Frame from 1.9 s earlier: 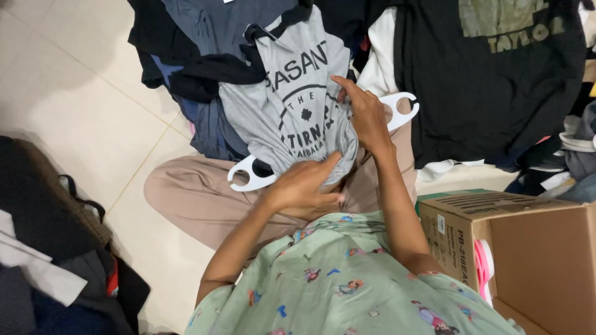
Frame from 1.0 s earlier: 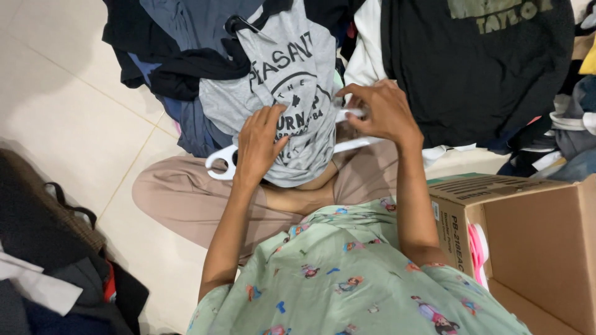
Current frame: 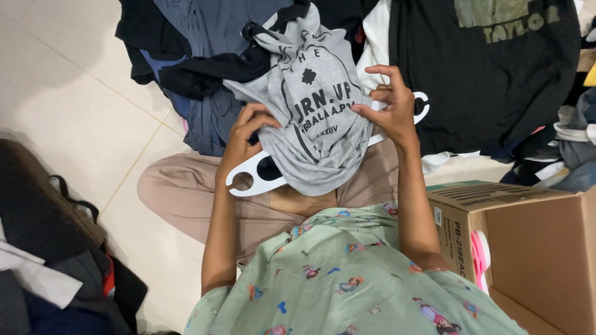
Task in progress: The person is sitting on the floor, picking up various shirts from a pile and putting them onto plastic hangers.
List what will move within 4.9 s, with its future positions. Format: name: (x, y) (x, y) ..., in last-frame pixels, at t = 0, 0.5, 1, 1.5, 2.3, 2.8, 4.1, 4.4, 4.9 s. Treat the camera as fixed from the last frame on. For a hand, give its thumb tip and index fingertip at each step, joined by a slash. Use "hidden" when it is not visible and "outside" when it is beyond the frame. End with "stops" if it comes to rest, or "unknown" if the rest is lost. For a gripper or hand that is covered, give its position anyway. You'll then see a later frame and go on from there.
gray printed shirt with black sleeves: (310, 104) (308, 98) (270, 104) (315, 101) (305, 116) (298, 122) (322, 127) (338, 121) (346, 127)
white plastic hanger: (372, 121) (392, 114) (355, 123) (356, 120) (359, 118) (360, 117) (295, 95) (320, 85) (294, 100)
left hand: (278, 136)/(279, 126) (225, 158)/(247, 142) (319, 102)/(315, 104) (324, 106)/(307, 84) (276, 103)/(272, 99) (244, 106)/(250, 95) (288, 85)/(291, 104) (265, 65)/(269, 92) (279, 82)/(275, 111)
right hand: (352, 106)/(370, 72) (368, 96)/(396, 62) (326, 126)/(337, 81) (336, 117)/(347, 70) (342, 106)/(358, 74) (342, 106)/(353, 75) (366, 104)/(365, 99) (442, 90)/(453, 89) (441, 87)/(441, 72)

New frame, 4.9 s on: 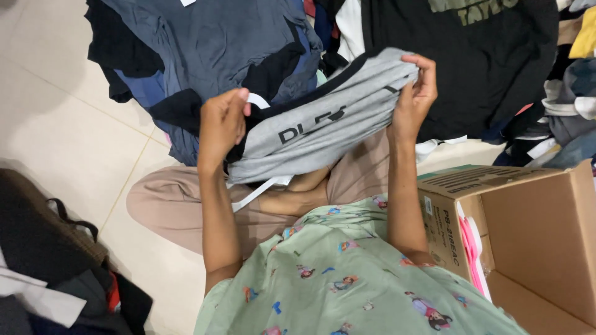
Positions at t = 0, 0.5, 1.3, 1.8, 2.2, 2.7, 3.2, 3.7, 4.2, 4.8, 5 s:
gray printed shirt with black sleeves: (317, 126) (309, 114) (287, 146) (278, 136) (281, 125) (255, 117) (251, 111) (266, 114) (258, 136) (278, 147) (282, 146)
white plastic hanger: (261, 104) (232, 89) (286, 113) (307, 101) (323, 92) (370, 100) (372, 91) (371, 100) (352, 113) (332, 117) (333, 118)
left hand: (243, 88)/(244, 117) (198, 79)/(220, 98) (289, 111)/(275, 90) (239, 121)/(239, 135) (228, 99)/(218, 99) (121, 119)/(112, 111) (147, 113)/(141, 110) (162, 75)/(164, 74) (157, 87)/(148, 86) (242, 107)/(230, 102) (245, 99)/(236, 119)
right hand: (408, 76)/(407, 62) (385, 107)/(374, 70) (290, 124)/(289, 118) (314, 105)/(312, 112) (327, 97)/(331, 109) (408, 65)/(390, 83) (426, 58)/(404, 73) (419, 70)/(394, 84) (387, 73)/(374, 94) (355, 81)/(343, 101) (349, 79)/(342, 102)

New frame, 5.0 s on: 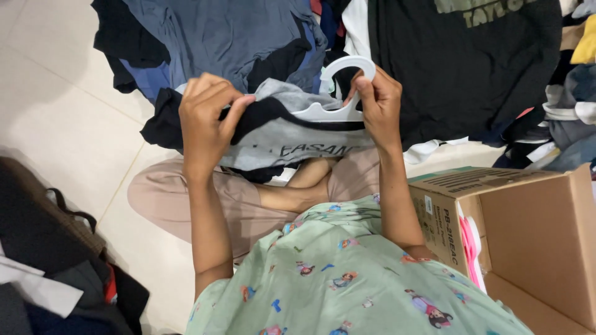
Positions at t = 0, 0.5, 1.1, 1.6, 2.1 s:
gray printed shirt with black sleeves: (289, 140) (290, 142) (285, 140) (279, 125) (279, 136)
white plastic hanger: (340, 114) (318, 106) (281, 95) (283, 65) (296, 72)
left hand: (254, 91)/(244, 111) (276, 108)/(256, 108) (223, 99)/(209, 102) (226, 85)/(212, 88) (216, 73)/(210, 82)
right hand: (358, 74)/(350, 98) (338, 77)/(327, 96) (369, 84)/(385, 102) (388, 56)/(380, 43) (324, 67)/(328, 71)

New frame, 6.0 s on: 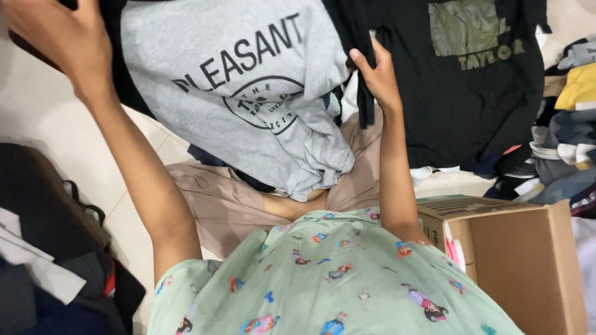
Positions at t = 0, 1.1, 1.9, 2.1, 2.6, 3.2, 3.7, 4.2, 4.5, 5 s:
gray printed shirt with black sleeves: (251, 84) (271, 102) (300, 109) (310, 111) (310, 110) (277, 83) (306, 95) (468, 40) (503, 2) (511, 4)
white plastic hanger: hidden (287, 9) (296, 26) (302, 33) (286, 29) (168, 5) outside outside outside outside
right hand: (351, 51)/(356, 58) (357, 15)/(363, 9) (328, 32)/(351, 15) (315, 41)/(343, 35) (307, 47)/(366, 4) (334, 175)/(332, 175) (419, 112)/(424, 121) (551, 87)/(560, 74) outside outside

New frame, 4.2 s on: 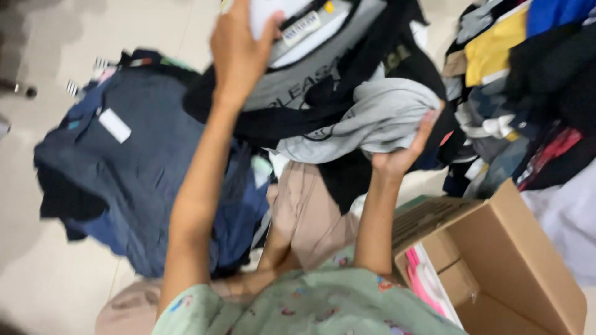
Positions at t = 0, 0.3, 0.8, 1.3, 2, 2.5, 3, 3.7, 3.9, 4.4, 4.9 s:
gray printed shirt with black sleeves: (331, 107) (362, 25) outside (364, 3) (385, 48) (385, 62) (365, 59) (360, 72) (364, 74) (374, 101) (252, 244)
white plastic hanger: (277, 9) outside outside outside outside outside hidden hidden hidden hidden hidden
left hand: (279, 14)/(259, 15) outside outside (325, 61)/(313, 40) (334, 124)/(311, 105) (339, 152)/(339, 144) (338, 99)/(334, 91) (322, 126)/(314, 108) (329, 136)/(326, 118) (327, 168)/(316, 149) (428, 271)/(436, 255)
right hand: (430, 117)/(435, 98) (446, 29)/(446, 20) (523, 82)/(504, 79) (431, 114)/(439, 105) (471, 110)/(474, 120) (437, 116)/(451, 120) (349, 62)/(352, 34) (362, 85)/(381, 68) (343, 112)/(358, 91) (334, 175)/(343, 153) (444, 268)/(435, 256)

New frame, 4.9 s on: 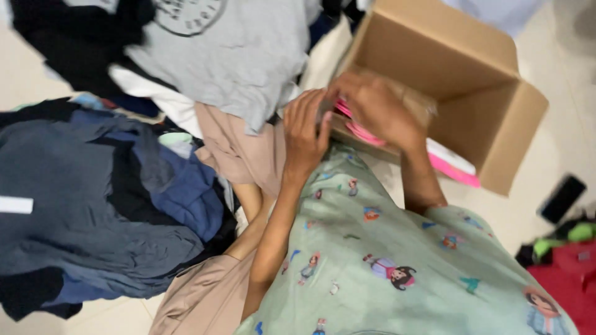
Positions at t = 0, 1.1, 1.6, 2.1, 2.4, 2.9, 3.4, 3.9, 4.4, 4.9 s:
white plastic hanger: (442, 152) (450, 72) (354, 118) (208, 189) (216, 177) (200, 177) (202, 189) (210, 217) (193, 237) (196, 249)
slate blue long-sleeve shirt: (70, 200) (70, 200) (70, 200) (70, 200) (140, 194) (148, 189) (148, 195) (155, 187) (143, 197) (132, 203)
left hand: (330, 112)/(326, 92) (327, 143)/(319, 127) (152, 219)/(123, 233) (185, 211)/(176, 204) (203, 219)/(193, 215) (195, 235)/(187, 236) (149, 245)/(149, 250) (157, 230)/(162, 229) (180, 248)/(169, 241) (164, 250)/(168, 241)
right hand: (343, 99)/(329, 95) (473, 70)/(472, 63) unknown

